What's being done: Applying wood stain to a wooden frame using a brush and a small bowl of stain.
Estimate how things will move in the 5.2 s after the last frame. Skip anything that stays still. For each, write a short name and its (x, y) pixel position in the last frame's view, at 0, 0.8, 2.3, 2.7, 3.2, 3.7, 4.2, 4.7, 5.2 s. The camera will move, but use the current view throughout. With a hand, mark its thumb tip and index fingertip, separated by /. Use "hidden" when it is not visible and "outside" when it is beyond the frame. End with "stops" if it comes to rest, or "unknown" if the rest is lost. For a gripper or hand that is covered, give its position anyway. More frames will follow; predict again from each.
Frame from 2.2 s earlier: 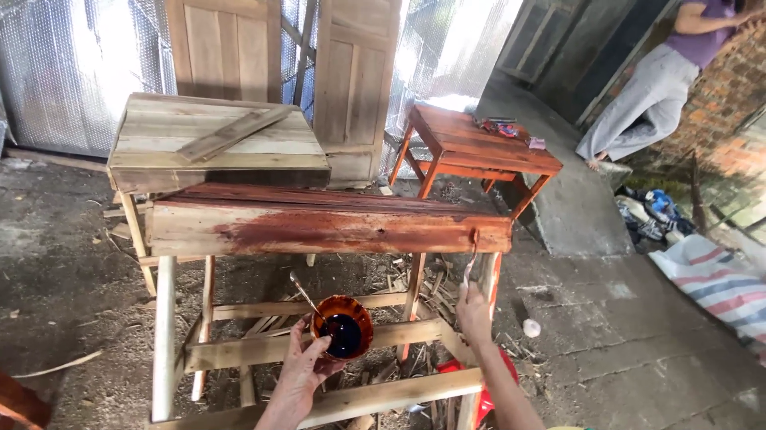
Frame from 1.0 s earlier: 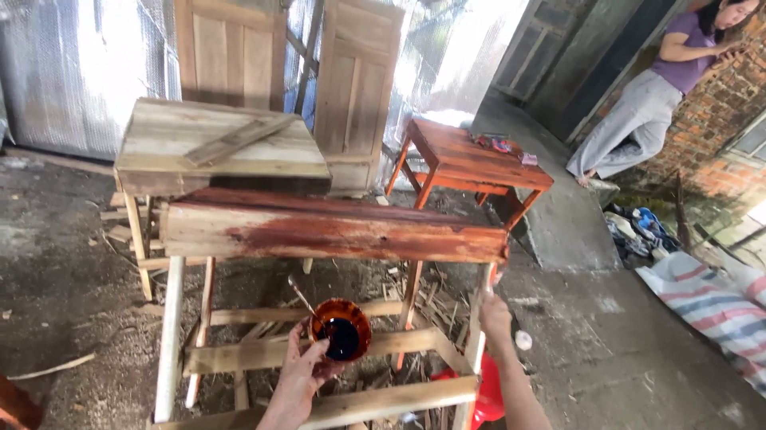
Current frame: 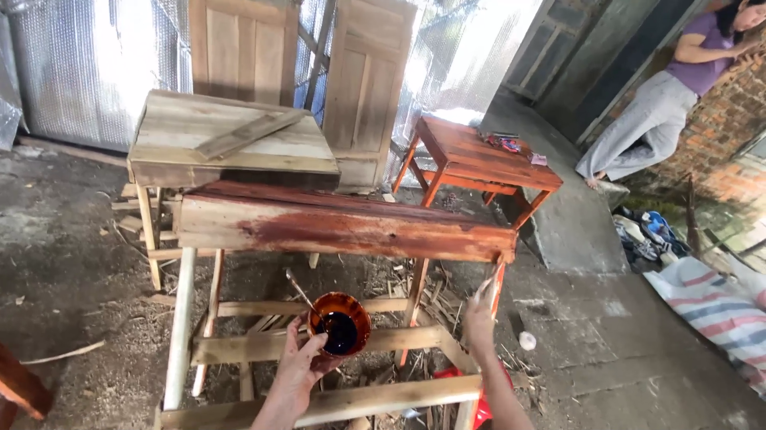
thin stain brush: (488, 279) (456, 284) (388, 340) (379, 360) (375, 363) (381, 364) (381, 372) (394, 374) (394, 369)
right hand: (479, 296)/(478, 300) (445, 297)/(433, 305) (396, 372)/(394, 376) (391, 386)/(391, 389) (386, 387)/(389, 390) (394, 390)/(388, 397) (395, 395)/(395, 397) (418, 394)/(423, 397) (416, 386)/(416, 389)

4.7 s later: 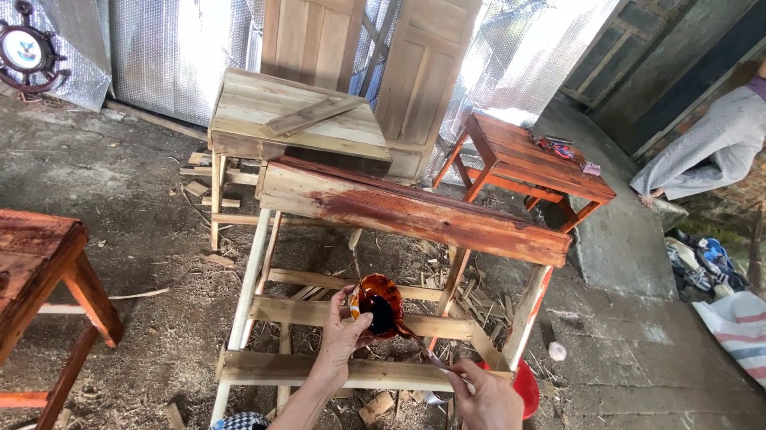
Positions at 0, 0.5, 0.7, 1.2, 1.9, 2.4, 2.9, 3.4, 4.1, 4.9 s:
small orange bowl of stain with stirrer: (377, 306) (377, 306) (377, 307) (388, 308) (393, 314) (381, 304) (383, 308) stops
thin stain brush: (429, 354) (429, 349) (435, 345) (439, 350) (514, 337) (553, 286) (530, 280) (512, 294) (494, 280) (540, 273)
left hand: (373, 316)/(354, 289) (371, 317)/(353, 289) (372, 317)/(355, 290) (381, 322)/(363, 293) (386, 325)/(368, 299) (373, 310)/(356, 290) (374, 314)/(358, 292) stops
right hand: (450, 375)/(455, 379) (449, 368)/(447, 371) (455, 370)/(455, 373) (455, 378)/(455, 378) (510, 349)/(495, 347) (544, 306)/(532, 309) (522, 298)/(514, 297) (496, 305)/(490, 306) (506, 302)/(503, 299) (526, 292)/(524, 294)

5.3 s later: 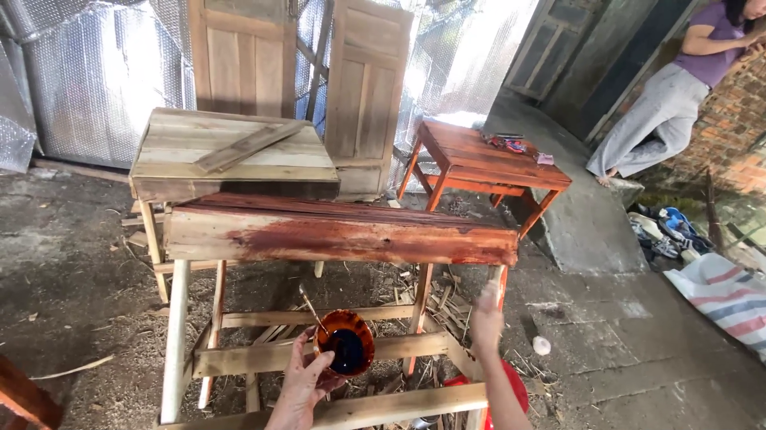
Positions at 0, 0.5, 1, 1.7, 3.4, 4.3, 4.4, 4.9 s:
small orange bowl of stain with stirrer: (345, 343) (337, 341) (340, 340) (337, 341) (330, 338) (333, 332) (327, 338) (312, 336)
thin stain brush: (493, 284) (510, 280) (464, 269) (492, 282) (478, 290) (433, 286) (474, 276) (480, 280)
left hand: (334, 351)/(316, 332) (326, 352)/(306, 331) (329, 349)/(308, 332) (326, 352)/(307, 330) (318, 347)/(295, 328) (321, 347)/(301, 327) (316, 348)/(297, 328) (301, 351)/(282, 329)
right hand: (481, 297)/(473, 301) (502, 298)/(497, 301) (470, 288)/(461, 301) (478, 289)/(470, 309) (467, 298)/(456, 303) (430, 300)/(424, 309) (464, 289)/(454, 307) (465, 301)/(488, 280)

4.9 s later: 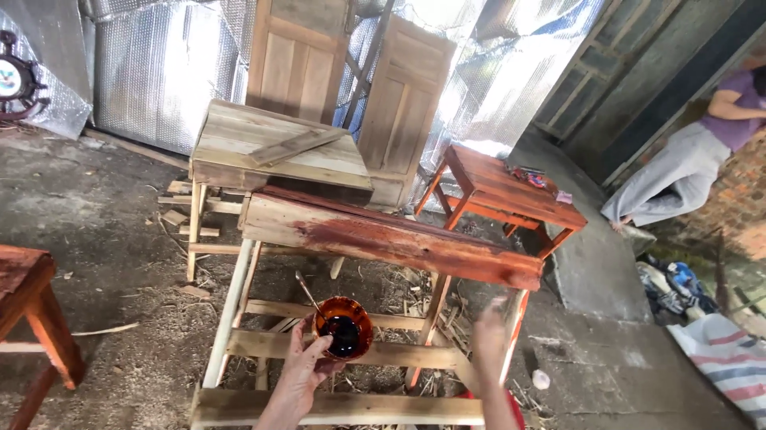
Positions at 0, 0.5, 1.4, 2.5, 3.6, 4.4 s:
small orange bowl of stain with stirrer: (342, 328) (339, 327) (322, 324) (326, 328) (331, 327) (324, 326)
thin stain brush: (498, 302) (420, 292) (427, 290) (535, 292) (422, 302) (450, 299)
left hand: (333, 340)/(314, 319) (329, 339)/(312, 319) (314, 336)/(296, 315) (316, 339)/(298, 318) (321, 339)/(305, 319) (314, 337)/(294, 316)
right hand: (481, 320)/(505, 303) (417, 313)/(409, 321) (433, 304)/(423, 313) (522, 307)/(515, 314) (424, 315)/(422, 309) (444, 310)/(434, 318)

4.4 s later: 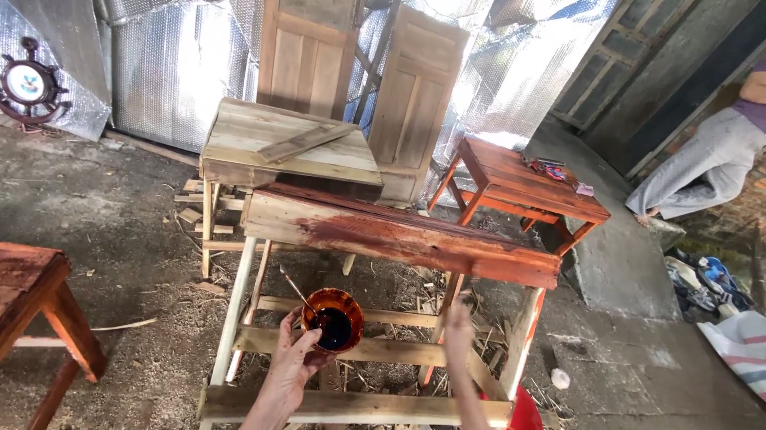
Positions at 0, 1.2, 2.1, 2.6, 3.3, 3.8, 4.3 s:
small orange bowl of stain with stirrer: (333, 320) (316, 317) (327, 315) (323, 318) (322, 320) (315, 318) (313, 317)
thin stain brush: (463, 294) (441, 283) (457, 311) (374, 347) (371, 351) (380, 362) (385, 359)
left hand: (322, 331)/(303, 310) (306, 329)/(290, 310) (318, 331)/(294, 308) (319, 331)/(286, 306) (318, 334)/(290, 305) (309, 330)/(285, 307) (307, 333)/(286, 307)
right hand: (457, 305)/(446, 313) (444, 290)/(433, 313) (449, 315)/(435, 331) (385, 375)/(378, 374) (382, 375)/(381, 378) (398, 388)/(396, 385) (403, 388)/(399, 388)

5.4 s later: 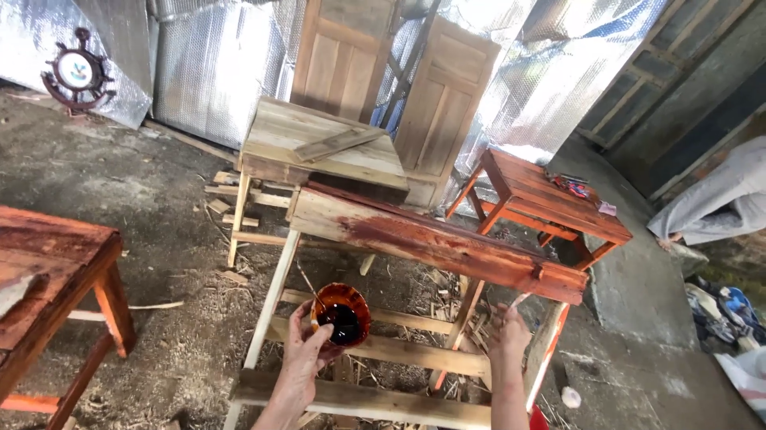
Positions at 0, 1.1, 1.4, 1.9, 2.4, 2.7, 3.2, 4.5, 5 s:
small orange bowl of stain with stirrer: (341, 315) (340, 320) (345, 323) (342, 323) (345, 321) (344, 321) (340, 318) (324, 317) (322, 316)
thin stain brush: (523, 296) (553, 304) (545, 304) (575, 308) (499, 301) (508, 300) (502, 290) (441, 294) (439, 310)
left hand: (334, 330)/(312, 306) (333, 334)/(312, 310) (339, 335)/(318, 309) (334, 334)/(314, 310) (339, 335)/(318, 310) (336, 334)/(318, 311) (332, 332)/(311, 309) (314, 330)/(293, 305) (314, 329)/(292, 305)
right hand: (502, 311)/(491, 307) (546, 326)/(539, 327) (535, 321)/(532, 333) (566, 325)/(557, 333) (498, 309)/(493, 326) (496, 315)/(488, 319) (485, 317)/(478, 315) (437, 299)/(429, 301) (439, 313)/(435, 308)

